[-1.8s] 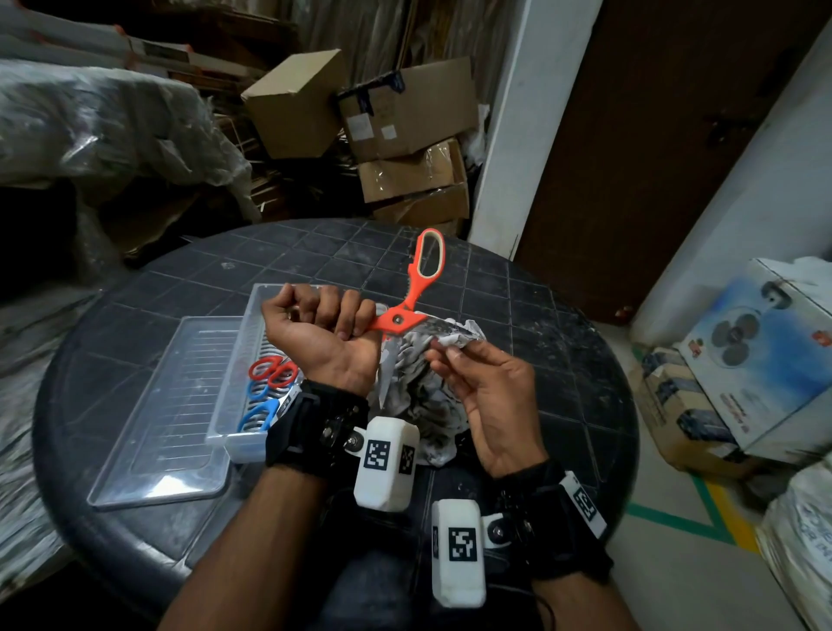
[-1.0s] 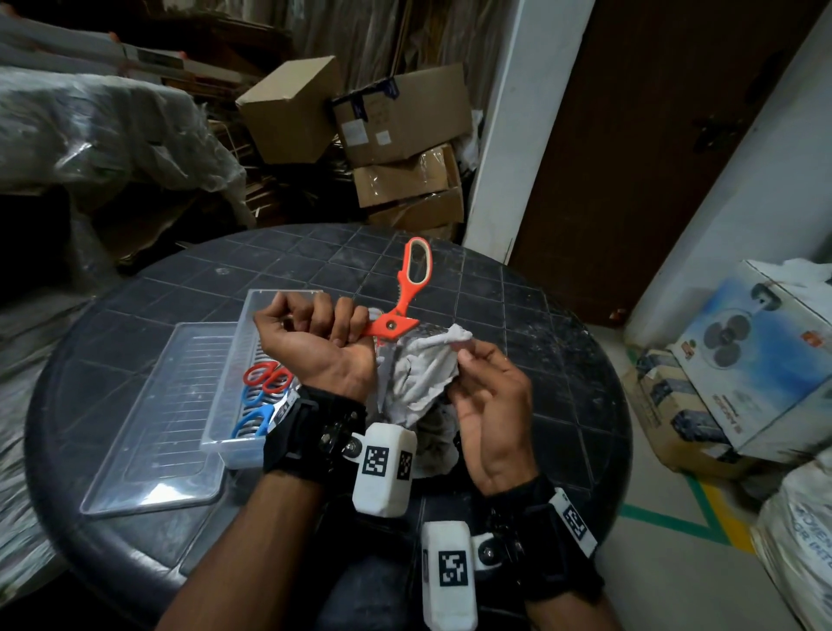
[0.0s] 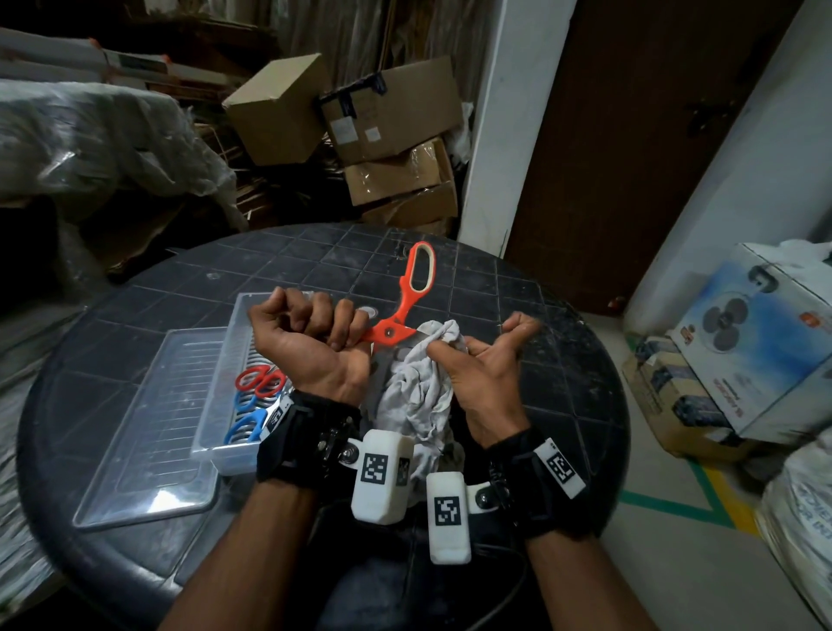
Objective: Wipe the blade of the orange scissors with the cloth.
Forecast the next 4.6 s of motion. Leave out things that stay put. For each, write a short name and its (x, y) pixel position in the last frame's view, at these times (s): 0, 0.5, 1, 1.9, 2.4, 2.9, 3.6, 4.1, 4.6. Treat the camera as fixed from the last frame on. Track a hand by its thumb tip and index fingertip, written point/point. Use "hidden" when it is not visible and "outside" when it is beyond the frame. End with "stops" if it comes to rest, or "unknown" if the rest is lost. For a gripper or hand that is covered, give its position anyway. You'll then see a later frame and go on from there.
orange-handled scissors: (390, 330) (393, 331) (383, 323) (347, 311) (365, 309) (370, 301) (412, 305) (462, 263) (467, 333)
crumpled white cloth: (419, 394) (422, 392) (421, 398) (449, 404) (427, 392) (444, 367) (483, 382) stops
left hand: (287, 291)/(301, 331) (297, 288)/(306, 329) (277, 283)/(290, 322) (240, 285)/(257, 323) (263, 299)/(279, 332) (243, 287)/(290, 313) (332, 274)/(345, 295) (405, 291)/(413, 300) (445, 362)/(461, 375)
right hand: (434, 348)/(494, 324) (445, 351)/(503, 321) (450, 339)/(466, 319) (492, 364)/(504, 342) (459, 344)/(482, 328) (460, 338)/(484, 319) (451, 305)/(441, 280) (491, 295)/(487, 300) (494, 357)/(483, 356)

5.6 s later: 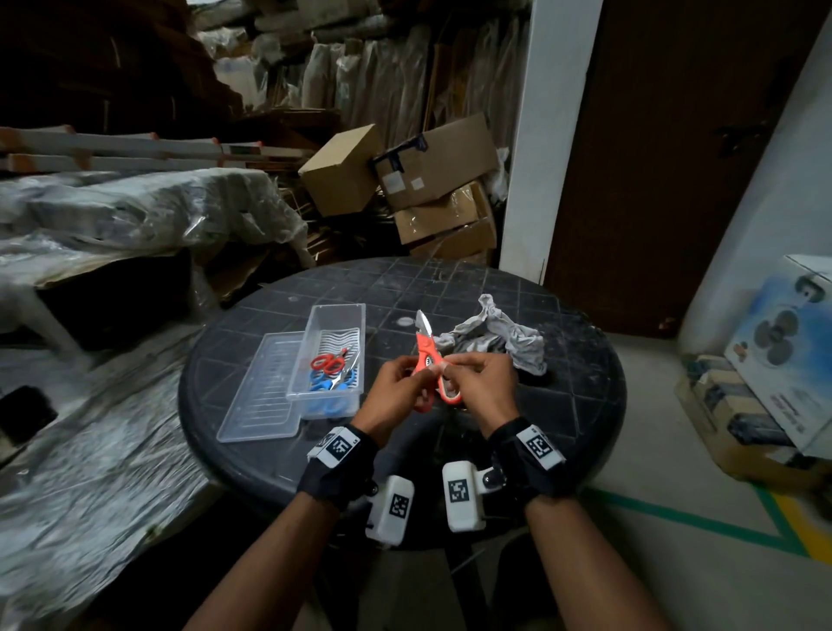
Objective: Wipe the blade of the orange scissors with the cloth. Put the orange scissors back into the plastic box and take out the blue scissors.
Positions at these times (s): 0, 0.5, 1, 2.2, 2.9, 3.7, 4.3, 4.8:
orange-handled scissors: (430, 358) (538, 377) (553, 405) stops
large blue-handled scissors: (331, 380) (331, 380) (331, 380) (331, 380) hidden hidden (329, 344) (401, 318)
left hand: (435, 368)/(439, 371) (524, 391)/(532, 387) (544, 407)/(543, 400) (398, 357)/(403, 358) (353, 376)/(343, 355) (351, 382)/(342, 353) (329, 332)/(317, 306) (398, 317)/(385, 291)
right hand: (441, 370)/(443, 363) (541, 394)/(541, 388) (561, 413)/(563, 407) (443, 344)/(442, 360) (358, 369)/(364, 370) (360, 377)/(365, 380) (350, 376)/(352, 374) (407, 340)/(403, 329)

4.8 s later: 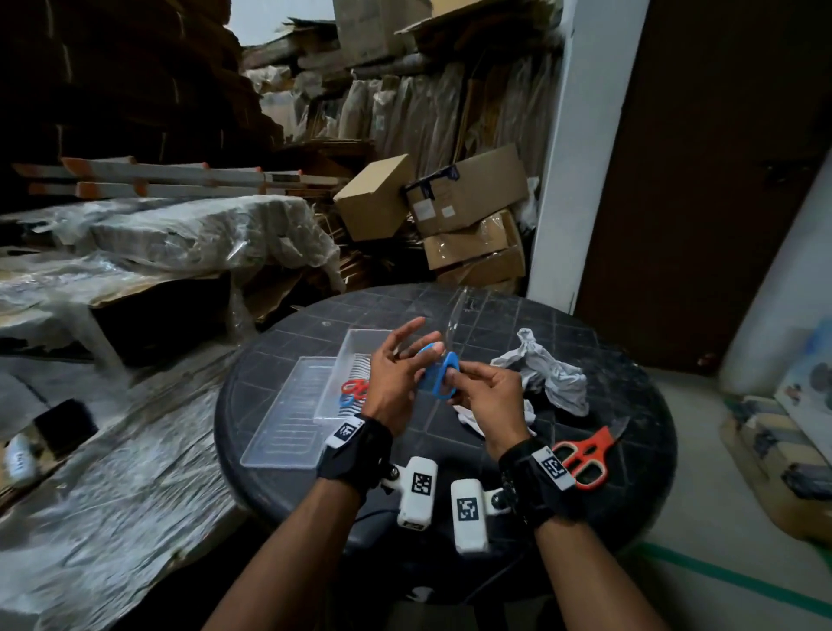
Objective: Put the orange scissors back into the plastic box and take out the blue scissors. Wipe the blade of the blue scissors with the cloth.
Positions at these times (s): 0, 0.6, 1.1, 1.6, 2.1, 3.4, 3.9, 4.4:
crumpled white cloth: (536, 379) (536, 379) (536, 379) (536, 379) (536, 379) (499, 391) (497, 392) (490, 391)
large blue-handled scissors: (445, 354) (491, 355) (477, 355) (463, 373) (454, 366) (441, 377) stops
left hand: (441, 352)/(428, 325) (469, 358)/(467, 350) (445, 352)/(441, 346) (398, 330)/(413, 359) (399, 318)/(402, 342) (387, 329)/(391, 355) stops
right hand: (448, 376)/(445, 365) (496, 377)/(493, 368) (496, 380)/(490, 384) (476, 400)/(471, 399) (483, 399)/(479, 400) (521, 374)/(516, 370) (520, 383)/(500, 381) (492, 380)/(505, 365)

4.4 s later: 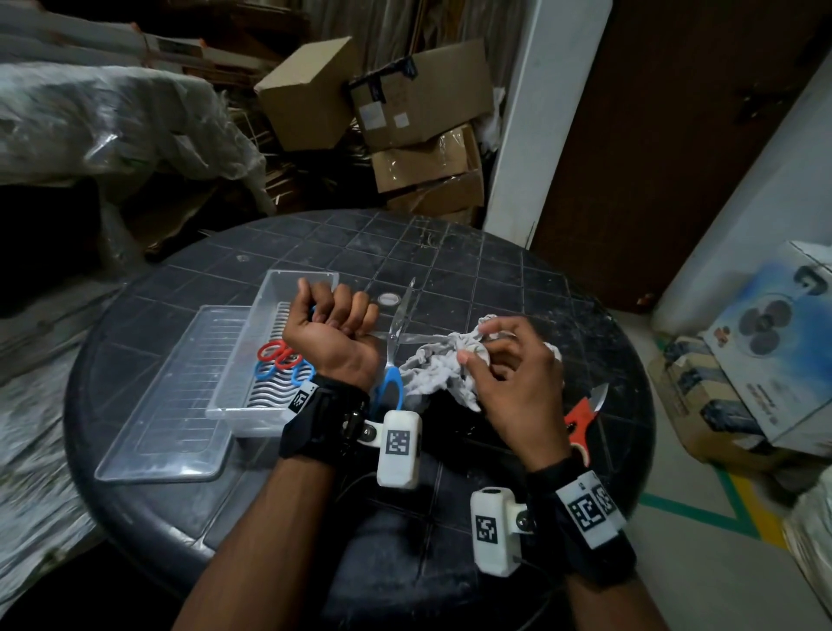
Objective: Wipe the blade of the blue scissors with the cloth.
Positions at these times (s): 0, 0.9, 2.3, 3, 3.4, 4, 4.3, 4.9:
crumpled white cloth: (458, 363) (444, 362) (439, 366) (446, 364) (443, 364) (446, 357) (443, 368) (438, 369)
left hand: (312, 281)/(326, 321) (289, 286)/(312, 325) (296, 293)/(314, 331) (307, 299)/(323, 336) (304, 295)/(320, 334) (305, 297)/(319, 336) (305, 297)/(320, 335) (298, 296)/(314, 334)
right hand: (463, 353)/(482, 333) (402, 336)/(407, 317) (393, 336)/(419, 319) (413, 338)/(437, 322) (420, 331)/(446, 318) (419, 334)/(450, 318) (402, 337)/(429, 318) (401, 338)/(430, 315)

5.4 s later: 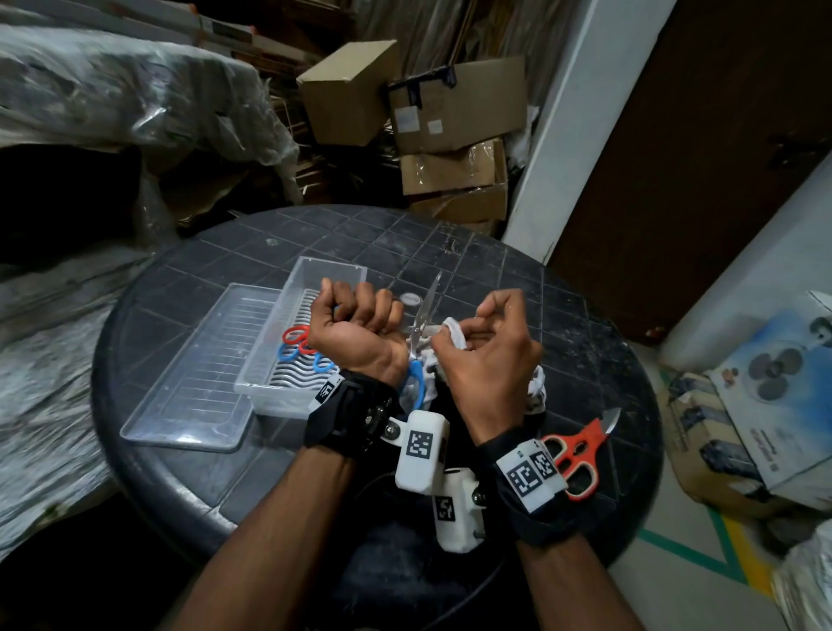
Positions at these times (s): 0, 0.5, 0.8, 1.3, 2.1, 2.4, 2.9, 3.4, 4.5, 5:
right hand: (440, 331)/(476, 316) (436, 337)/(466, 323) (436, 334)/(471, 317) (446, 338)/(475, 324) (439, 340)/(471, 324) (459, 323)/(497, 309) (431, 337)/(464, 316) (459, 331)/(496, 317) (464, 333)/(499, 325) (469, 344)/(511, 334)

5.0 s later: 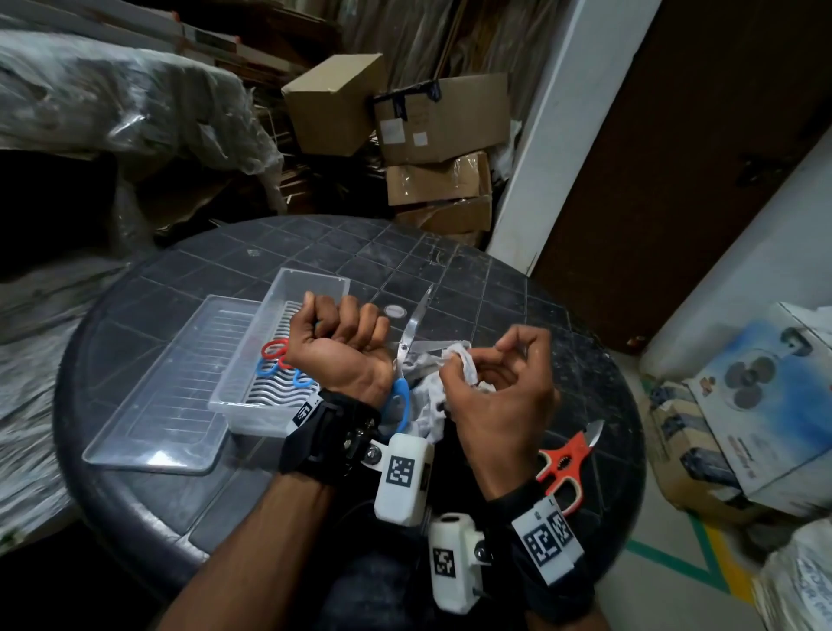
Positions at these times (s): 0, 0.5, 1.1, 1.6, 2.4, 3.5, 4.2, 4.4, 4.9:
crumpled white cloth: (438, 389) (441, 394) (446, 400) (457, 392) (443, 387) (451, 391) (450, 387) (442, 378) (429, 378)
right hand: (452, 359)/(494, 349) (450, 352)/(486, 344) (468, 348)/(512, 342) (495, 347)/(536, 349) (478, 345)/(515, 344) (432, 357)/(439, 322) (485, 353)/(508, 334) (461, 359)/(477, 351) (439, 389)/(442, 351)

